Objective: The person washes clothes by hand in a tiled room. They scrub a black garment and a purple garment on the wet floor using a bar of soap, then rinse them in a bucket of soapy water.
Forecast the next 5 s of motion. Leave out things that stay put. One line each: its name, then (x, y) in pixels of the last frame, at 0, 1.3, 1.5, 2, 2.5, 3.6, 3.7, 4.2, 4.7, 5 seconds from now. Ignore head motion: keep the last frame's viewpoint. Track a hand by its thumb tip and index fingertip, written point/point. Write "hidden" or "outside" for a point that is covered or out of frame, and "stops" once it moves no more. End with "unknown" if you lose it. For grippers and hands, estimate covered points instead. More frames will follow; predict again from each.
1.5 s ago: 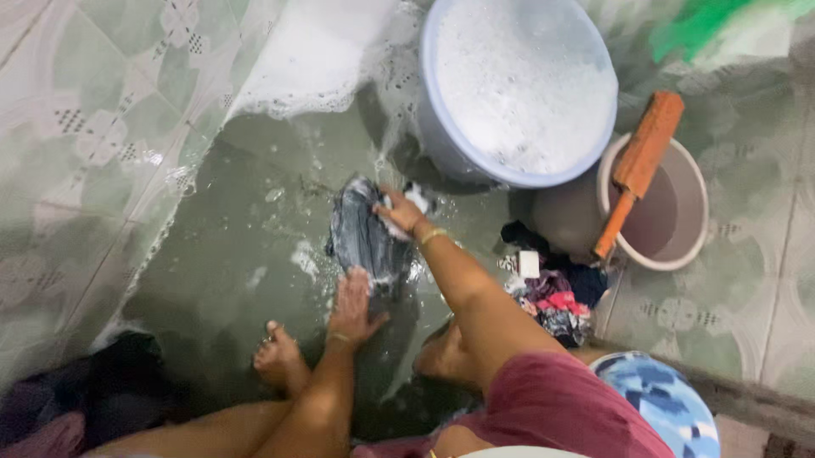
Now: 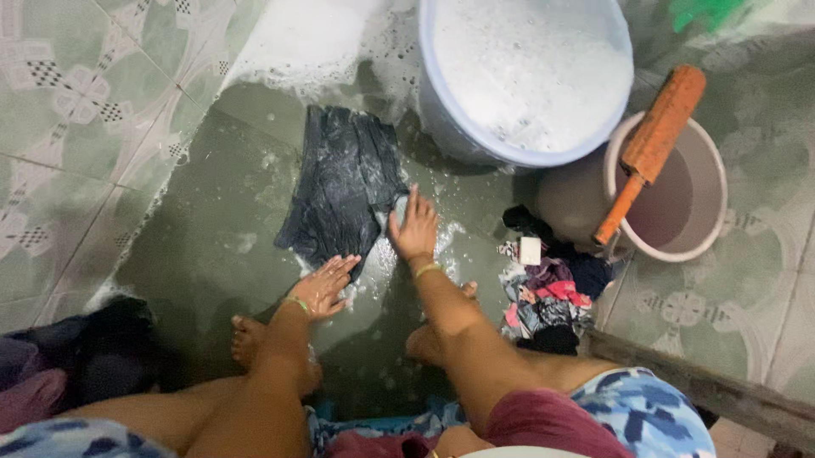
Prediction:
black garment: (341, 184) (340, 192) (340, 190) (340, 194) (347, 188) (215, 187) stops
purple underwear: (548, 272) (548, 272) (548, 272) (548, 272) (548, 272) (541, 252) (544, 249) (639, 280) (531, 273) (494, 287)
oval scrub brush: (402, 212) (387, 159) (389, 188) (373, 118) (381, 112) (470, 256) stops
left hand: (342, 296)/(345, 272) (348, 301)/(358, 263) (346, 303)/(358, 263) (344, 303)/(356, 264) (346, 287)/(347, 252) (166, 201)/(119, 203) (231, 211)/(212, 195) (386, 236)/(386, 216) (482, 268)/(478, 241) (466, 268)/(473, 246)
right hand: (390, 212)/(418, 182) (376, 171)/(372, 150) (364, 199)/(352, 177) (352, 162)/(338, 143) (375, 109)/(378, 91) (525, 239)/(534, 244) (532, 239)/(536, 240) (664, 229)/(693, 230) (669, 292)/(665, 265) (576, 258)/(579, 235)

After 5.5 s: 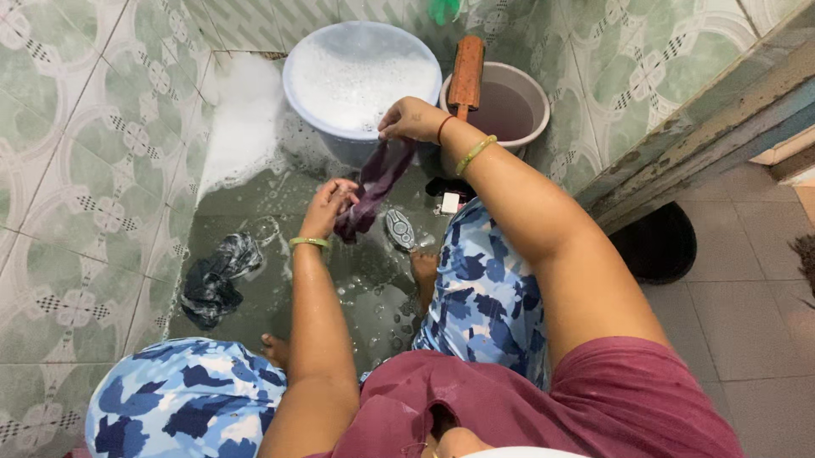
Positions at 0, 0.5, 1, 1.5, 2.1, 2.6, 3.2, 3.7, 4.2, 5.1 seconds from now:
purple underwear: (374, 186) (359, 193) (345, 192) (339, 202) (354, 190) (330, 170) (319, 182) (355, 215) (292, 204) (300, 223)
left hand: (347, 190)/(352, 192) (326, 182)/(329, 185) (288, 181)/(292, 174) (309, 176)/(307, 168) (327, 170)/(323, 173) (225, 162)/(228, 172) (199, 191)/(178, 191) (277, 227)/(265, 223) (310, 287)/(302, 289) (355, 263)/(349, 254)
right hand: (386, 139)/(382, 132) (385, 118)/(380, 118) (372, 160)/(375, 157) (347, 175)/(352, 181) (332, 159)/(335, 156) (380, 104)/(408, 116) (402, 145)/(405, 137) (434, 156)/(428, 143) (295, 209)/(286, 184) (434, 199)/(449, 191)

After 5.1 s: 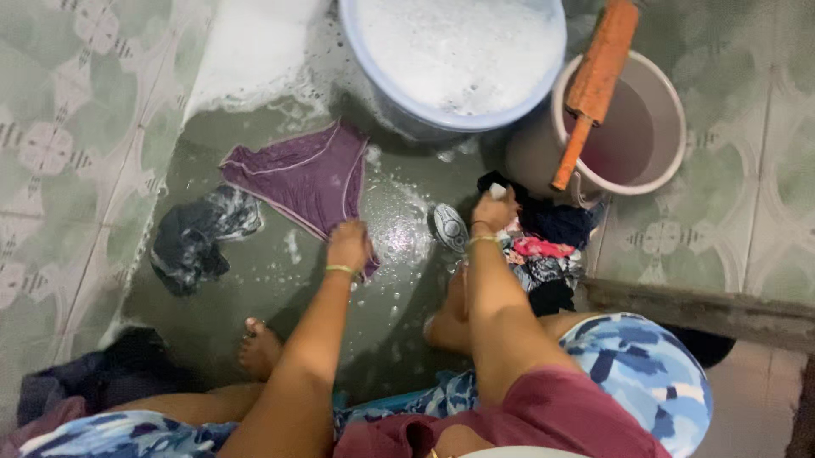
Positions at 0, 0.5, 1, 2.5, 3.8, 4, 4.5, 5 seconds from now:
white soap bar: (497, 192) (329, 222) (326, 225) (337, 181) (316, 233) (335, 145) (304, 206) (284, 235)
left hand: (369, 243)/(364, 228) (334, 279)/(327, 253) (341, 274)/(328, 252) stops
right hand: (487, 190)/(510, 185) (398, 122)/(393, 101) (321, 180)/(321, 166) (325, 181)/(326, 175) (320, 222)/(312, 217) (326, 154)/(321, 144) (298, 216)/(300, 213) (287, 232)/(276, 217)

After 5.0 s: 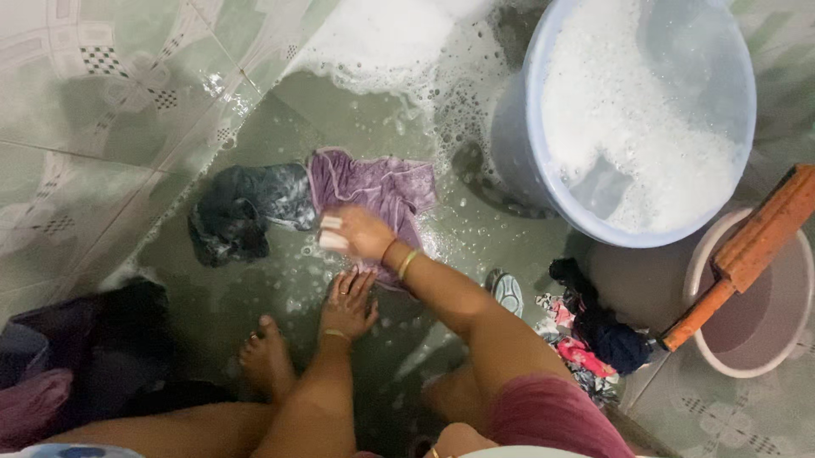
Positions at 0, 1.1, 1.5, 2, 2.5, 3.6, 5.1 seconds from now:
purple underwear: (376, 200) (375, 196) (379, 204) (377, 204) (377, 203) (390, 207) (400, 236)
white soap bar: (332, 233) (358, 237) (448, 171) (429, 188) (419, 184) (557, 318) (557, 318)
oval scrub brush: (507, 295) (507, 295) (507, 295) hidden hidden (510, 312) (498, 309)
left hand: (376, 300)/(373, 270) (376, 300)/(373, 268) (373, 299)/(372, 268) (375, 300)/(373, 268) (374, 304)/(373, 271) (378, 307)/(375, 271) (413, 333)/(410, 317)
right hand: (339, 234)/(332, 212) (368, 233)/(362, 218) (434, 164)/(446, 158) (425, 185)/(429, 181) (414, 191)/(411, 172) (536, 273)/(557, 274) (471, 278)/(498, 262)

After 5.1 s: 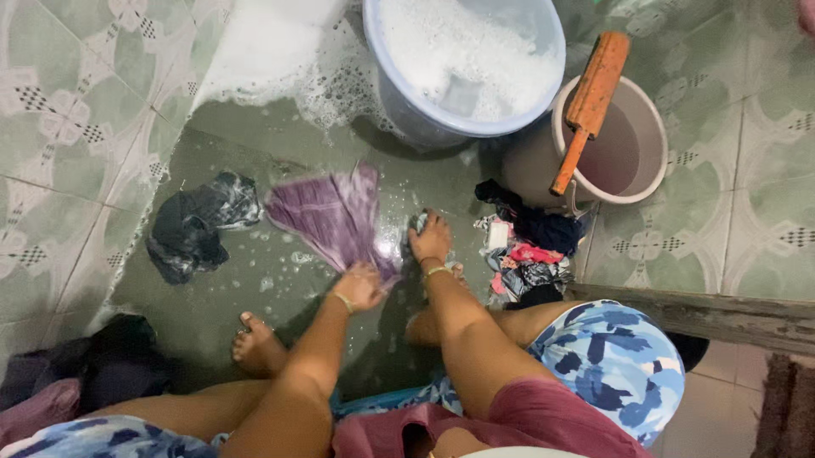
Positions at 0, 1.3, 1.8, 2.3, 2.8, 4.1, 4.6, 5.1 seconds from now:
purple underwear: (336, 218) (341, 225) (331, 241) (333, 232) (326, 238) (339, 239) (343, 252) (334, 143)
oval scrub brush: (422, 229) (414, 222) (379, 181) (331, 246) (321, 161) (335, 164) (375, 256) (424, 154)
left hand: (379, 294)/(374, 284) (337, 234)/(324, 204) (341, 287)/(357, 263) (337, 291)/(355, 278) (333, 287)/(356, 267) (339, 273)/(325, 242) (319, 251)/(291, 246) (326, 206)/(306, 176)
right hand: (411, 230)/(429, 209) (400, 226)/(415, 212) (371, 181)/(383, 175) (305, 185)/(304, 168) (308, 186)/(308, 186) (325, 150)/(328, 132) (356, 250)/(373, 229) (405, 135)/(415, 123)

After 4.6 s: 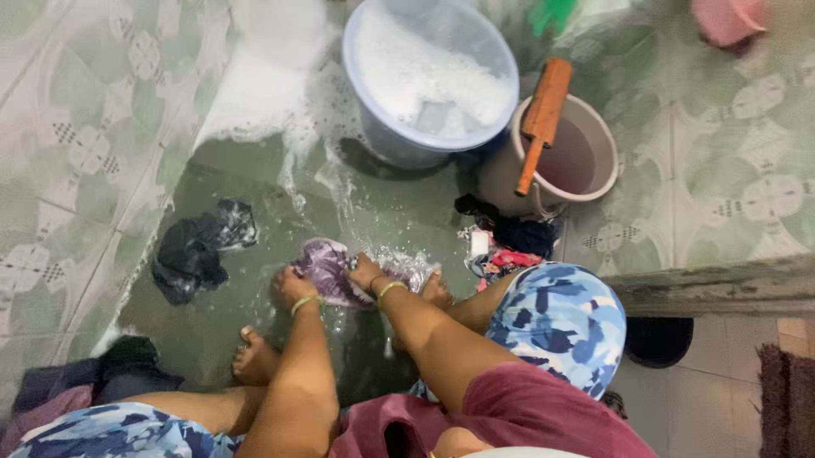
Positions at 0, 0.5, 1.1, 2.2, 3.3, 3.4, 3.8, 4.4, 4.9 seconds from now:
purple underwear: (331, 271) (320, 164) (312, 218) (307, 212) (303, 216) (298, 212) (300, 216) (303, 217) (311, 215)
white soap bar: (479, 242) (479, 242) (479, 242) (479, 242) (334, 193) (319, 202) (317, 217) (339, 221) (459, 237)
oval scrub brush: (360, 272) (396, 172) (402, 260) stops
left hand: (309, 270)/(284, 266) (313, 214)/(295, 189) (318, 272)/(311, 249) (318, 287)/(303, 262) (319, 289)/(307, 266) (318, 286)/(304, 264) stops
right hand: (344, 268)/(360, 251) (381, 159)/(390, 150) (443, 222)/(454, 230) (427, 129)/(429, 110) (318, 184)/(319, 174) (307, 195)/(303, 179) (308, 215)/(306, 214) (323, 222)/(328, 218) (418, 218)/(436, 210)

